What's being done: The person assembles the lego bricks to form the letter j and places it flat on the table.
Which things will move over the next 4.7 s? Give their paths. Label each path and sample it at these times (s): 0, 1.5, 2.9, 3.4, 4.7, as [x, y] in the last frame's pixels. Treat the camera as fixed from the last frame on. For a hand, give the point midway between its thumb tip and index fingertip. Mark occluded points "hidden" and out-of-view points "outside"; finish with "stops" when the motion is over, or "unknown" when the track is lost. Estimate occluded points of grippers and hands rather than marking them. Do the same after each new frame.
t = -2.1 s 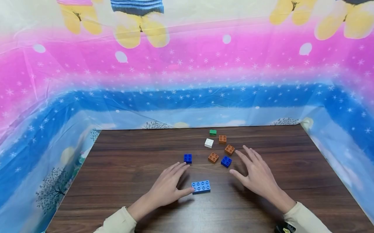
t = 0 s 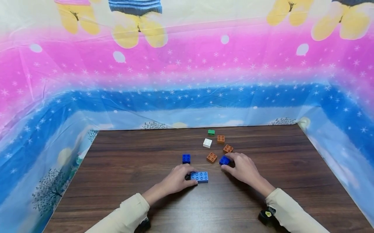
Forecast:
dark blue square lego brick: [224, 161] [218, 162] [208, 170] stops
right hand: [219, 158] [212, 159] [202, 166] stops

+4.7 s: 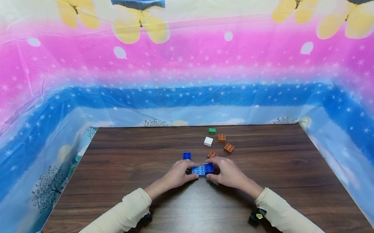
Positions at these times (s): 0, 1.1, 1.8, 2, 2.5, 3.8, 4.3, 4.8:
dark blue square lego brick: [187, 156] [187, 156] [187, 156] [187, 156] [187, 157] [185, 154] [186, 159] [189, 166]
left hand: [196, 167] [192, 164] [187, 153] [188, 154] [186, 155] [183, 152] [186, 157] [188, 164]

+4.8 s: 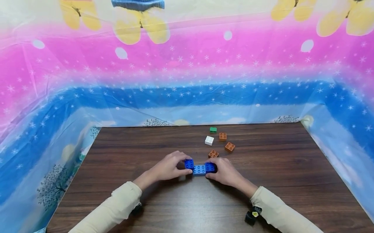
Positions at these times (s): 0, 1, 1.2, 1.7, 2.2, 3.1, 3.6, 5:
left hand: [189, 163] [190, 167] [191, 166] [191, 167] [191, 166] [191, 167] [191, 167] [203, 166]
right hand: [201, 167] [201, 167] [201, 167] [201, 168] [201, 167] [201, 167] [201, 167] [214, 152]

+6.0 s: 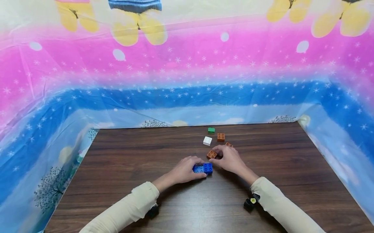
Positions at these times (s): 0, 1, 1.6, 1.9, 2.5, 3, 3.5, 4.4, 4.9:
orange square lego brick: [212, 155] [212, 154] [213, 153] [213, 153] [211, 160] [210, 163] stops
right hand: [206, 153] [207, 153] [208, 152] [208, 152] [206, 158] [204, 161] stops

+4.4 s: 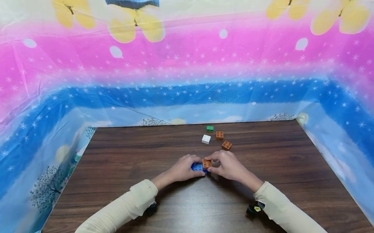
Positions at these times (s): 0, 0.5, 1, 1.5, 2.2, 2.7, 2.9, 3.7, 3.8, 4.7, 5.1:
orange square lego brick: [227, 145] [227, 145] [227, 145] [227, 145] [227, 145] [226, 145] [226, 145] [226, 145] [226, 145] [223, 145] [217, 147]
right hand: [202, 162] [202, 163] [201, 161] [208, 152] [220, 144] [221, 143] [221, 143] [221, 144] [221, 144] [217, 143] [211, 145]

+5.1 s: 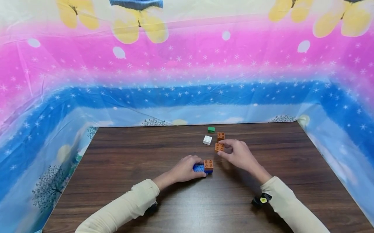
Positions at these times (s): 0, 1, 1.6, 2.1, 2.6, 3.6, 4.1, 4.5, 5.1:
orange square lego brick: [220, 148] [211, 157] [209, 160] stops
right hand: [213, 146] [205, 155] [204, 158] [203, 159] [203, 160] [203, 160] [203, 160] [202, 157] [208, 146]

